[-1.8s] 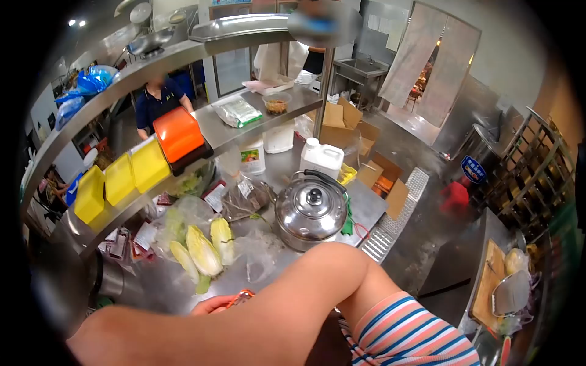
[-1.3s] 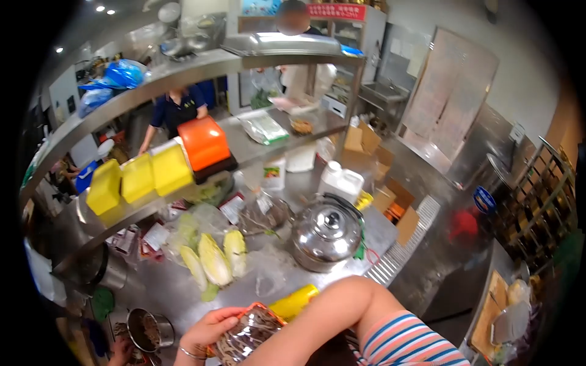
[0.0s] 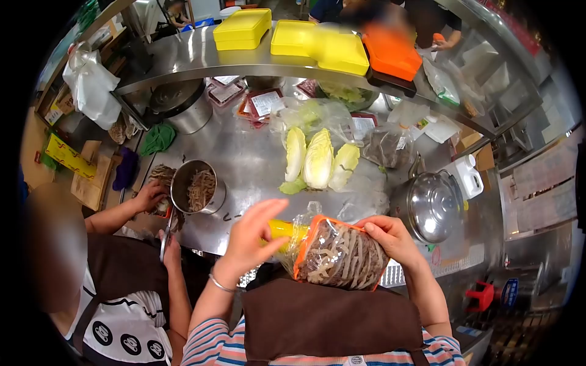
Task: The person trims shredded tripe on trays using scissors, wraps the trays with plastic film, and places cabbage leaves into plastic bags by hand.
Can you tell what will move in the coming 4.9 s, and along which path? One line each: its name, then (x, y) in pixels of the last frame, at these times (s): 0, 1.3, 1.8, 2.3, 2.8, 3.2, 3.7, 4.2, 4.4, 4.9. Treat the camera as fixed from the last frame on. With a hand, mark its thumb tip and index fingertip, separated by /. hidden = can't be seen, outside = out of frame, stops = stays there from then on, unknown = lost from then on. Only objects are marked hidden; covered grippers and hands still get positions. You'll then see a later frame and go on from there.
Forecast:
orange tray of shredded tripe: (341, 253) (337, 259) (336, 267) (333, 264) (341, 263) (334, 266) (323, 262) (313, 241) (320, 226) (313, 239)
steel scissors: (167, 236) (167, 236) (167, 236) (167, 236) (167, 236) (167, 236) (167, 236) (167, 236) (213, 213) (239, 165)
left hand: (281, 235)/(285, 206) (264, 223)/(277, 227) (329, 223)/(333, 238) (337, 235)/(335, 228) (309, 249)/(312, 218) (304, 239)/(314, 231) (286, 241)/(298, 233) (284, 228)/(286, 223) (292, 240)/(294, 231) (284, 228)/(294, 226)
right hand: (365, 227)/(355, 228) (356, 228)/(348, 228) (353, 239)/(343, 237) (353, 238)/(350, 238) (355, 234)/(353, 235) (349, 239)/(350, 239) (394, 226)/(385, 232) (231, 234)/(228, 231) (212, 248)/(211, 247) (262, 191)/(262, 190)

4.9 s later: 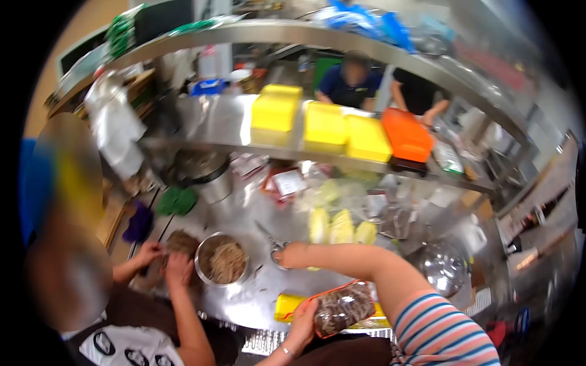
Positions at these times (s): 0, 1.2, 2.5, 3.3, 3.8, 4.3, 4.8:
orange tray of shredded tripe: (342, 308) (338, 305) (386, 266) (341, 213) (348, 239) (352, 254) (354, 264)
steel scissors: (276, 245) (371, 248) (382, 307) (358, 267) hidden hidden hidden
left hand: (315, 301)/(323, 299) (306, 297)/(317, 296) (351, 243)/(365, 241) (290, 195)/(314, 189) (309, 227)/(333, 219) (305, 245)/(330, 236) (301, 257)/(328, 247)
right hand: (288, 266)/(287, 265) (340, 260)/(332, 250) (377, 318)/(380, 300) (358, 265)/(353, 258) (412, 276)/(404, 270) (422, 292)/(413, 285) (443, 270)/(439, 272)

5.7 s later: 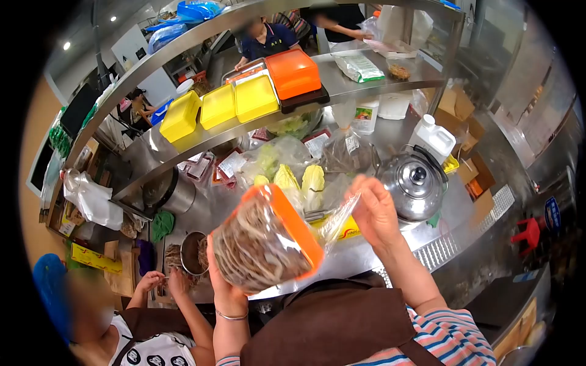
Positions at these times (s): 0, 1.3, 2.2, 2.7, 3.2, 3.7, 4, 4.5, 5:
orange tray of shredded tripe: (266, 240) (300, 273) (323, 278) (357, 244) (370, 283) (358, 297) (363, 300) (365, 260) (337, 282)
left hand: (208, 237)/(228, 223) (262, 246)/(279, 243) (293, 249)/(306, 247) (302, 262)/(304, 256) (293, 265)/(299, 261) (339, 255)/(338, 264) (370, 246)/(372, 252) (316, 202)/(340, 215) (343, 250)/(352, 249)
right hand: (362, 190)/(359, 198) (312, 202)/(310, 197) (332, 251)/(338, 252) (373, 210)/(362, 225) (368, 238)/(361, 248) (360, 263)/(366, 269) (365, 268)/(368, 272) (372, 229)/(369, 232) (338, 255)/(343, 251)

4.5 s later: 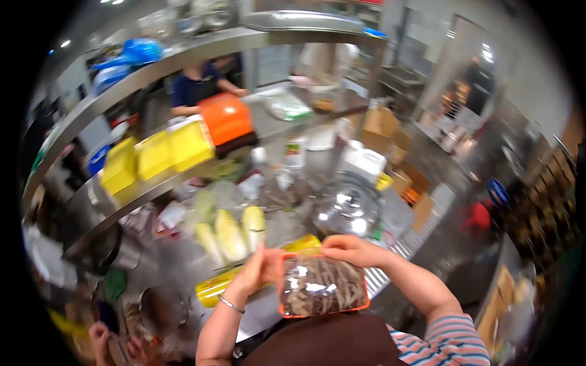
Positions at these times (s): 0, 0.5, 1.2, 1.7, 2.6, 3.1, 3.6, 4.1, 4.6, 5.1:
orange tray of shredded tripe: (322, 285) (302, 312) (309, 315) (312, 313) (299, 267) (243, 295) (182, 280) (172, 253) stops
steel scissors: (249, 259) (249, 259) (249, 259) (249, 259) (249, 259) (249, 259) (242, 262) (247, 273) (252, 272) (252, 272)
yellow roll of plastic film: (258, 270) (258, 270) (258, 270) (258, 270) (258, 270) (258, 270) (259, 274) (261, 288) stops
left hand: (262, 242)/(287, 250) (299, 281)/(306, 279) (325, 273)/(321, 249) (326, 262)/(318, 245) (212, 321)/(217, 314) (215, 305)/(217, 294) (158, 287)/(164, 277) (168, 263)/(164, 263) (213, 257)/(202, 249) (214, 255)/(213, 253)
right hand: (321, 256)/(318, 260) (296, 287)/(299, 282) (315, 261)/(315, 251) (330, 265)/(322, 255) (309, 248)/(303, 258) (259, 274)/(257, 279) (261, 286)/(245, 258) (255, 278)/(250, 257) (264, 229)/(266, 224) (269, 228)/(269, 225)

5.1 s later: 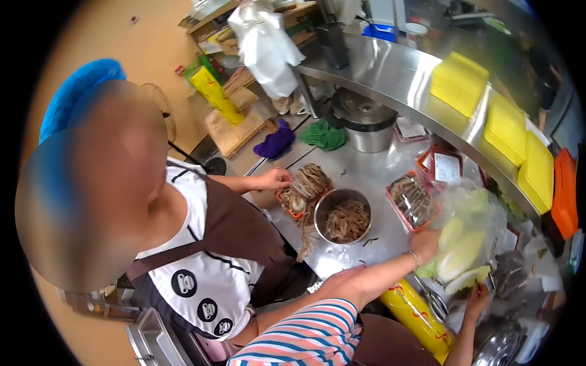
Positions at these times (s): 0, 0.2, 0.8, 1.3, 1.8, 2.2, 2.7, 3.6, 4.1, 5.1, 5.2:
narrow pale cabbage leaf: (447, 238) (449, 237) (458, 235) (462, 230) (461, 246) (463, 251) (477, 298) hidden hidden hidden hidden
large napa cabbage piece: (461, 255) (461, 255) (461, 255) (461, 255) (459, 254) (462, 257) (477, 302) (469, 351) (453, 328) (482, 274) (480, 264)
broad pale cabbage leaf: (468, 279) (467, 278) (466, 274) (478, 280) (461, 255) (463, 257) (478, 303) hidden hidden hidden hidden
clear plastic bag with leaves: (469, 212) (469, 212) (469, 212) (469, 212) (469, 212) (469, 212) (469, 212) (487, 261) (473, 296) (493, 308) (494, 301)
left hand: (432, 245)/(433, 240) (434, 234)/(434, 228) (448, 239)/(448, 231) (455, 245)/(453, 232) (470, 261)/(463, 243) (466, 269)/(465, 246) (459, 323)/(480, 290) (484, 242)/(487, 238) (452, 303)/(469, 289) (464, 358)/(482, 352) (465, 346)/(480, 338)
right hand: (474, 288)/(476, 285) (474, 301)/(478, 298) (463, 279)/(474, 280) (482, 286)/(479, 293) (455, 268)/(460, 259) (468, 260)/(468, 254) (469, 307)/(470, 293) outside/(462, 347) (454, 340)/(446, 320) (481, 260)/(470, 253) (473, 253)/(467, 248)

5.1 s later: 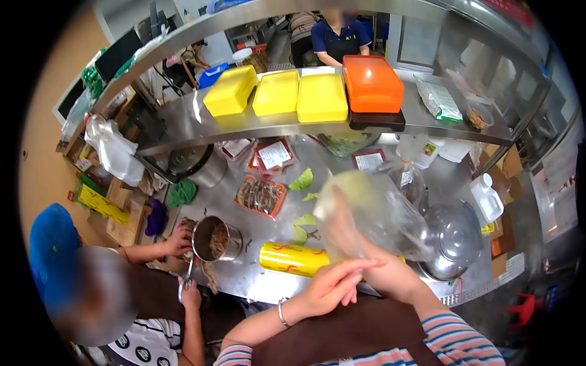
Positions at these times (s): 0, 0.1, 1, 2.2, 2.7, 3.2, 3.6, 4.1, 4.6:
large napa cabbage piece: (351, 201) (346, 196) (311, 206) (317, 207) (333, 227) (386, 226) (377, 215) (338, 188) (338, 187)
clear plastic bag with leaves: (371, 215) (367, 210) (324, 212) (324, 205) (335, 224) (396, 210) (391, 193) (339, 174) (336, 174)
green cabbage leaf scrap: (301, 230) (301, 230) (301, 230) (301, 230) (301, 230) (301, 230) (301, 230) (305, 231) (301, 206)
left hand: (346, 270)/(364, 253) (338, 261)/(351, 244) (261, 243)/(259, 223) (282, 236)/(287, 216) (293, 249)/(285, 223) (281, 274)/(275, 260) (283, 260)/(280, 248) (300, 226)/(305, 222) (311, 233)/(313, 215)
right hand: (333, 193)/(323, 196) (324, 194)/(324, 194) (351, 255)/(348, 213) (337, 230)/(325, 203) (354, 203)/(352, 209) (424, 191)/(417, 186) (417, 163)/(409, 168) (349, 158)/(346, 158) (377, 227)/(380, 200)

